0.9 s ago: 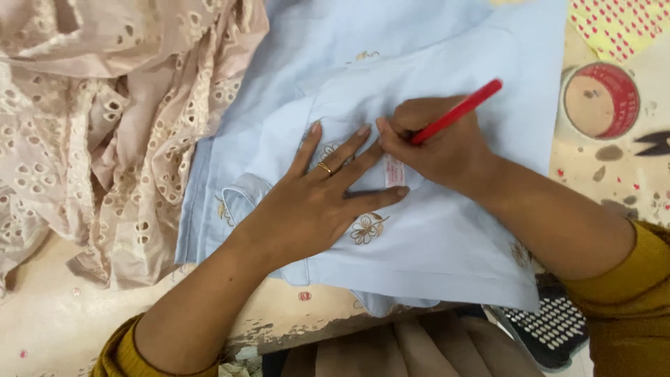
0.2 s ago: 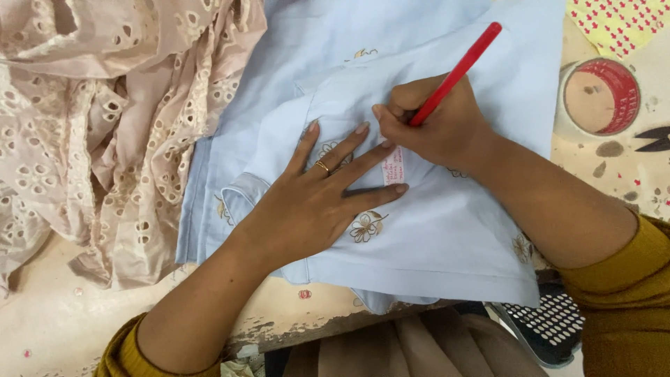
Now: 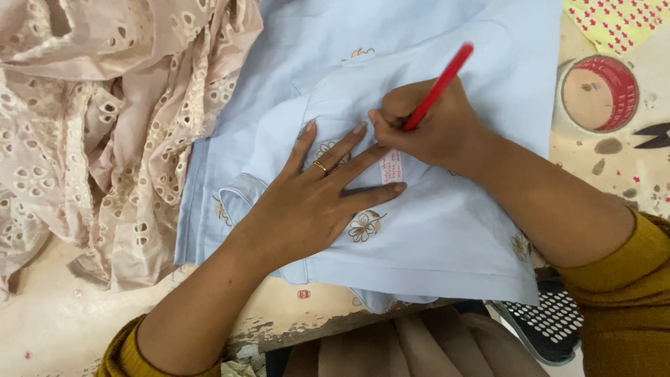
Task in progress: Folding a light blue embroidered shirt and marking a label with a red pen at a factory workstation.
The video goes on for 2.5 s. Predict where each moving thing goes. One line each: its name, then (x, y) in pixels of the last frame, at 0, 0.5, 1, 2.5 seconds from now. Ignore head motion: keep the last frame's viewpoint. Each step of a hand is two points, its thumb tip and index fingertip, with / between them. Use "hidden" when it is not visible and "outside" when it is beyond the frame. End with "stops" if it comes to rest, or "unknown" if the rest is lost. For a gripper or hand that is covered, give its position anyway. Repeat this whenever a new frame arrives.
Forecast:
red pen: (437, 89) (438, 87) (446, 79) (436, 127)
right hand: (373, 114)/(421, 128) (371, 109)/(414, 130) (373, 100)/(414, 126) (369, 150)/(413, 169)

